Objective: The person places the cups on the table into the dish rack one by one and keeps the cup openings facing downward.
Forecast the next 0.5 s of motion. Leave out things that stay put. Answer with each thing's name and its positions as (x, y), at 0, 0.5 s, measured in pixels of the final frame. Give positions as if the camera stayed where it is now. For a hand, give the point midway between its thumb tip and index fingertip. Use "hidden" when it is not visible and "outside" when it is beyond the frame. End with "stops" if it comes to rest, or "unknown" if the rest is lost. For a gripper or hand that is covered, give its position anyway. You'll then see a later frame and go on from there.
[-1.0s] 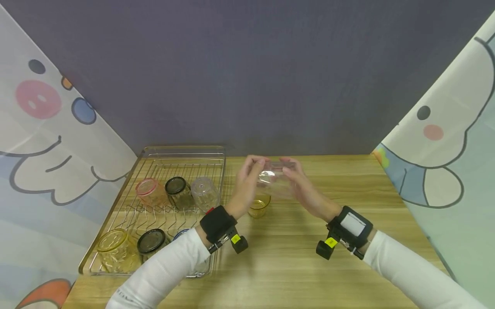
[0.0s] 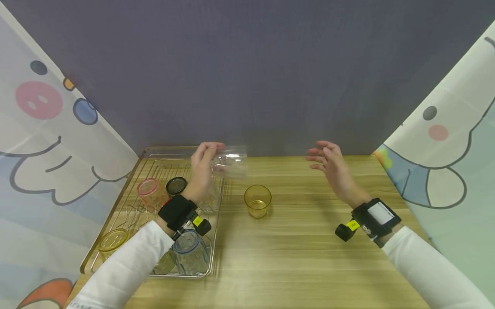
clear colorless glass cup: (230, 161) (218, 155)
left hand: (215, 146) (201, 141)

